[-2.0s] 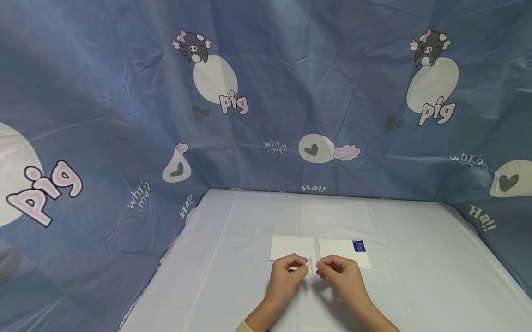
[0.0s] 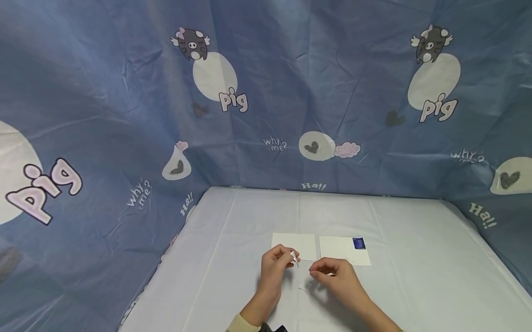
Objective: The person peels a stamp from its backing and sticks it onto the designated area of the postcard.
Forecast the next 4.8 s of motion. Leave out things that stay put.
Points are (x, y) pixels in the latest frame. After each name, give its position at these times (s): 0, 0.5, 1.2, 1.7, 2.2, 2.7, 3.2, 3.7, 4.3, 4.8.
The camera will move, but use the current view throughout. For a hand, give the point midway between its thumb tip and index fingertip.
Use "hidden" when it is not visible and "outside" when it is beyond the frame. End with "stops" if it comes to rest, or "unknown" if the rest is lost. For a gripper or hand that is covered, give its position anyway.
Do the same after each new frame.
blue patterned stamp: (295, 259) (303, 264) (308, 263) (310, 261) (313, 256) (313, 250) (312, 242) (310, 239) stops
left hand: (288, 258) (297, 258) (301, 261) (301, 259) (299, 254) (285, 242) (272, 235) (271, 240) (273, 243) unknown
right hand: (305, 272) (306, 266) (307, 261) (308, 261) (310, 255) (309, 249) (308, 241) (305, 236) stops

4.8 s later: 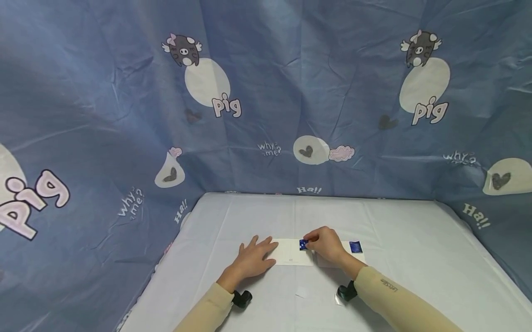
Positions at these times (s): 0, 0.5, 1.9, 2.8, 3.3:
right hand: (300, 243) (299, 243) (296, 253) (298, 255) (303, 254)

